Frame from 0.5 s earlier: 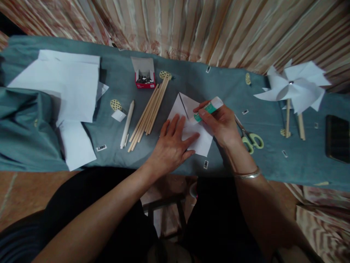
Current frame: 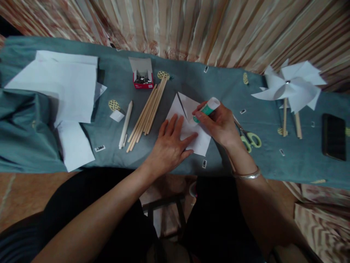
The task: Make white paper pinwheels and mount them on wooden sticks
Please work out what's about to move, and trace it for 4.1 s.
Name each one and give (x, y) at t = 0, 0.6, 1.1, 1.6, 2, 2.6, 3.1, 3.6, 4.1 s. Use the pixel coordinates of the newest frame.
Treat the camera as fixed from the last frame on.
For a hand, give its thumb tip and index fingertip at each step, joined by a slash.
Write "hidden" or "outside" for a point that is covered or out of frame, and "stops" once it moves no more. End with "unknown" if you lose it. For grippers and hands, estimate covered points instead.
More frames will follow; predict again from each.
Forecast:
white paper square with diagonal cuts (pinwheel): (188, 123) (187, 124) (187, 123) (187, 124) (187, 125) (192, 127) (195, 129) stops
green and white glue stick: (206, 110) (205, 114) (202, 115) (199, 117) (198, 112) (232, 104) (235, 110) (216, 119) (199, 120)
white glue stick cap: (117, 115) (117, 115) (117, 115) (117, 115) (117, 115) (117, 115) (112, 117) (129, 114) (169, 123)
left hand: (193, 153)/(196, 135) (193, 152)/(196, 135) (193, 153)/(196, 135) (193, 152)/(197, 135) (193, 153)/(197, 135) (189, 148)/(192, 127) (123, 122)/(118, 109) (130, 119)/(127, 108) (175, 132)/(170, 117)
right hand: (194, 113)/(197, 111) (194, 117)/(197, 114) (191, 118)/(194, 116) (186, 120)/(191, 117) (186, 114)/(190, 111) (246, 92)/(228, 100) (248, 100)/(230, 104) (225, 106)/(215, 110) (207, 116)/(202, 114)

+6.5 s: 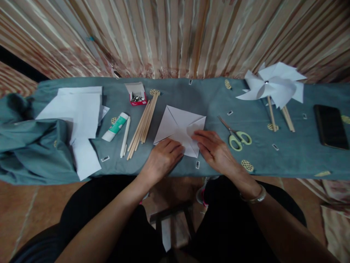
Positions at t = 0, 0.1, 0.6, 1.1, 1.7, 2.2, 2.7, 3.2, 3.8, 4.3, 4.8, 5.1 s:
left hand: (182, 153)/(184, 150) (182, 154)/(184, 151) (181, 151)/(182, 150) (180, 151)/(184, 142) (180, 148)/(184, 143) (180, 148)/(183, 143) (180, 147)/(183, 143) (180, 148)/(183, 144) (180, 147)/(183, 145) (172, 144)/(177, 141) (168, 139)/(177, 134) (188, 154)/(187, 153)
right hand: (200, 145)/(189, 138) (199, 144)/(188, 136) (193, 145)/(189, 141) (187, 138)/(187, 140) (186, 137)/(187, 139) (185, 137)/(186, 139) (185, 137)/(186, 138) (184, 137)/(177, 136) (190, 134)/(179, 127) (203, 122)/(200, 113) (207, 142)/(207, 138) (207, 137)/(204, 136)

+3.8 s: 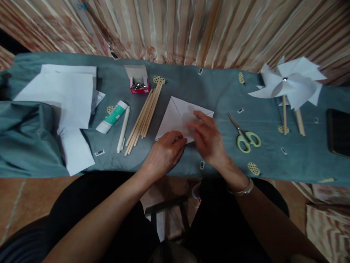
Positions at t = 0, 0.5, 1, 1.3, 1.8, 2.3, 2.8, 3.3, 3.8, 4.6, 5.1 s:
white paper square with diagonal cuts (pinwheel): (184, 124) (187, 126) (185, 129) (186, 128) (183, 126) (182, 126) (188, 134) (189, 138) stops
left hand: (184, 145)/(187, 142) (176, 140)/(181, 137) (173, 135)/(182, 130) (193, 153)/(191, 151) (188, 153)/(188, 154) (186, 151)/(186, 155) (183, 158)/(183, 158) (184, 165)/(185, 164) (184, 163)/(193, 154) (184, 164)/(189, 157) (185, 164)/(189, 158)
right hand: (196, 131)/(185, 122) (211, 118)/(209, 108) (215, 141)/(214, 136) (215, 136)/(212, 134) (195, 140)/(181, 132) (190, 139)/(177, 132) (214, 148)/(204, 137) (199, 160)/(195, 159) (195, 146)/(193, 149) (191, 146)/(193, 148) (190, 145)/(192, 148)

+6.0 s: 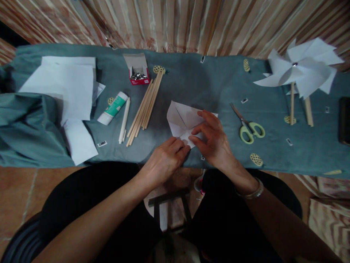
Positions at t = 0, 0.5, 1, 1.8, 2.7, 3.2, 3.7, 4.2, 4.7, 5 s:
white paper square with diagonal cuts (pinwheel): (188, 129) (188, 129) (187, 129) (186, 127) (190, 125) (190, 125) (190, 124) (193, 133) stops
left hand: (186, 154)/(188, 151) (185, 153)/(188, 150) (186, 153)/(188, 151) (187, 150)/(187, 151) (172, 125)/(181, 126) (187, 149)/(187, 147) (186, 148)/(185, 149) (189, 157)/(194, 150) (187, 154)/(192, 149) (186, 153)/(192, 148)
right hand: (191, 136)/(189, 134) (191, 136)/(186, 132) (192, 136)/(182, 132) (191, 138)/(178, 135) (214, 133)/(211, 121) (211, 140)/(202, 135) (204, 148)/(199, 138) (201, 144)/(201, 147) (197, 141)/(198, 144) (197, 141)/(199, 143)

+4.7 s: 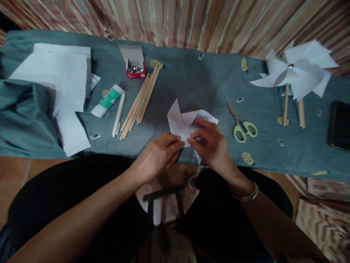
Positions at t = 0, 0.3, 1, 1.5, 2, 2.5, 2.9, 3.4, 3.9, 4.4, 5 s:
left hand: (179, 150)/(185, 146) (179, 149)/(185, 144) (179, 148)/(186, 144) (179, 148)/(185, 144) (179, 147)/(185, 144) (181, 149)/(185, 145) (183, 148)/(186, 144) (170, 134)/(177, 135) (190, 158)/(192, 152) (189, 157)/(192, 155) (185, 155)/(186, 154)
right hand: (190, 138)/(191, 141) (190, 138)/(192, 140) (190, 138)/(191, 140) (189, 137)/(187, 135) (190, 137)/(182, 128) (194, 141)/(181, 130) (200, 136)/(189, 126) (210, 130)/(210, 117) (215, 136)/(209, 122) (204, 140)/(188, 132) (205, 140)/(191, 129)

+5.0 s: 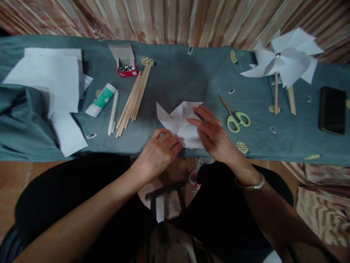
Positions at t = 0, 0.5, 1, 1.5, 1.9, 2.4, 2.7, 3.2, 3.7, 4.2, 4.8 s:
left hand: (180, 148)/(182, 147) (176, 147)/(177, 145) (176, 145)/(177, 143) (175, 143)/(180, 135) (177, 145)/(182, 140) (177, 144)/(183, 140) (176, 143)/(183, 140) (176, 143)/(183, 141) (176, 143)/(183, 141) (176, 143)/(183, 140) (175, 145)/(180, 142)
right hand: (199, 132)/(184, 123) (203, 136)/(190, 130) (200, 139)/(191, 133) (189, 131)/(188, 133) (185, 131)/(184, 130) (185, 132)/(178, 129) (185, 132)/(177, 129) (184, 133)/(176, 130) (183, 134)/(174, 129) (183, 133)/(171, 127) (182, 133)/(169, 124)

